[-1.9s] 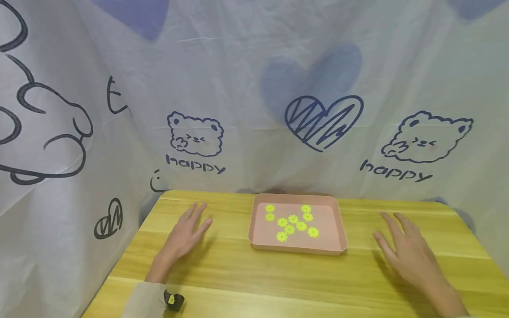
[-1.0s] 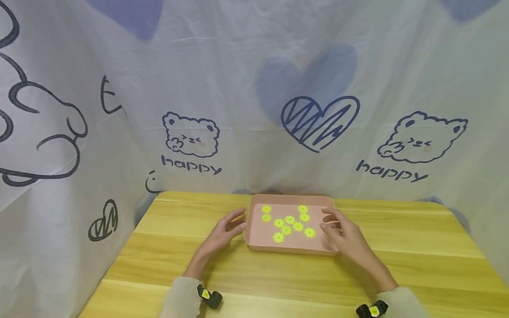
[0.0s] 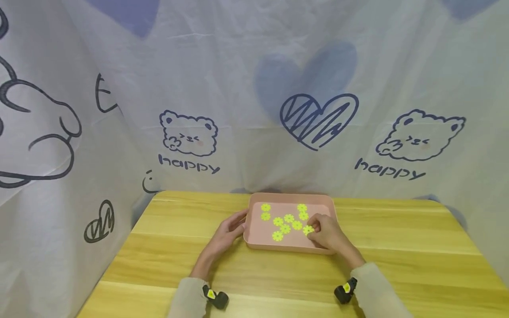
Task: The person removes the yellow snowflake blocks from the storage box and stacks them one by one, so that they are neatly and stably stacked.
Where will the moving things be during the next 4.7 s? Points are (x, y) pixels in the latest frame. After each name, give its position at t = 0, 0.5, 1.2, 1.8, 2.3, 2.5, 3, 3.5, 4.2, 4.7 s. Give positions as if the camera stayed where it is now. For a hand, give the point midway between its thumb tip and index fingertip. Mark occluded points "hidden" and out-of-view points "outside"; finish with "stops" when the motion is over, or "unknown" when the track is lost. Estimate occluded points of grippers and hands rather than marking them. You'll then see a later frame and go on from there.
yellow snowflake block: (308, 231) (310, 226) (313, 229) (311, 241) (297, 257) (293, 262) (287, 270) stops
right hand: (304, 227) (305, 220) (309, 223) (304, 236) (291, 252) (287, 257) (281, 264) (282, 264) (285, 259) (299, 224)

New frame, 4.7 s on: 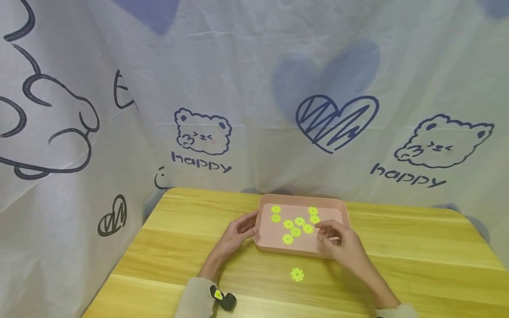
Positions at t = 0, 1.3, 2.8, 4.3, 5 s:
yellow snowflake block: (315, 219) (315, 218) (318, 219) (306, 259) (300, 272)
right hand: (311, 227) (311, 215) (313, 217) (301, 255) (295, 267)

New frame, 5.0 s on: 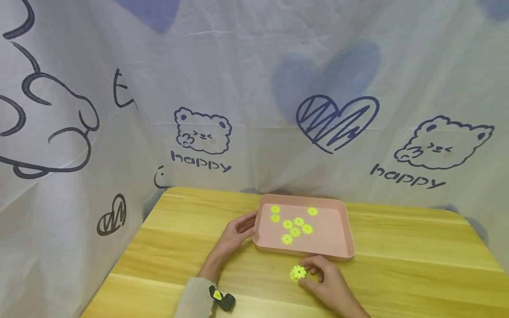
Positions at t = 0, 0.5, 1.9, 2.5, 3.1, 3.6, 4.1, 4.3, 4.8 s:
yellow snowflake block: (307, 229) (307, 229) (307, 229) (307, 229) (307, 229) (308, 227) (318, 219) (319, 219) (319, 227)
right hand: (294, 267) (292, 268) (292, 268) (311, 233) (304, 222) (305, 223) (312, 214) (314, 214) (315, 220)

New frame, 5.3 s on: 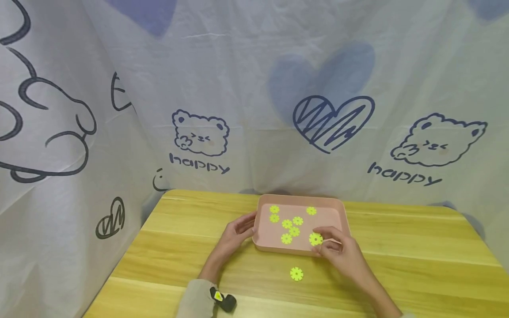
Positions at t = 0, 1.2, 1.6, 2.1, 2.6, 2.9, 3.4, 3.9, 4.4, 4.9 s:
yellow snowflake block: (316, 239) (303, 265) (300, 270) (299, 272) stops
right hand: (310, 235) (298, 262) (296, 265) stops

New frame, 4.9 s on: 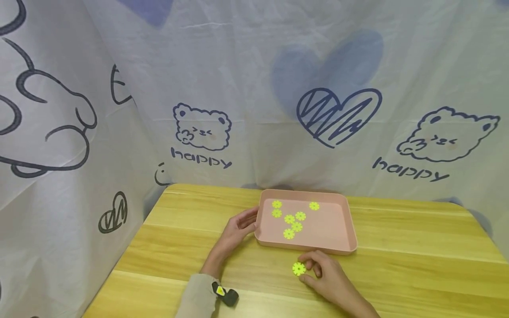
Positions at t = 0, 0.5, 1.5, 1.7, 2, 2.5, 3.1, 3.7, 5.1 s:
yellow snowflake block: (314, 206) (314, 206) (314, 206) (313, 208) (314, 212) (317, 215) (319, 220) (320, 229) (310, 254)
right hand: (295, 263) (309, 222) (311, 204) (310, 205) (312, 208) (313, 209) (315, 214) (313, 225) (305, 248)

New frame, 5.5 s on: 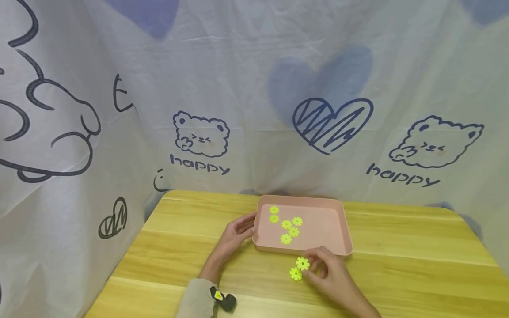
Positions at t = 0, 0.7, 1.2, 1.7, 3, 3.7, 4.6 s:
yellow snowflake block: (302, 263) (298, 271) stops
right hand: (298, 258) (293, 266) (292, 269) (291, 269) (298, 233) (297, 214) (295, 218)

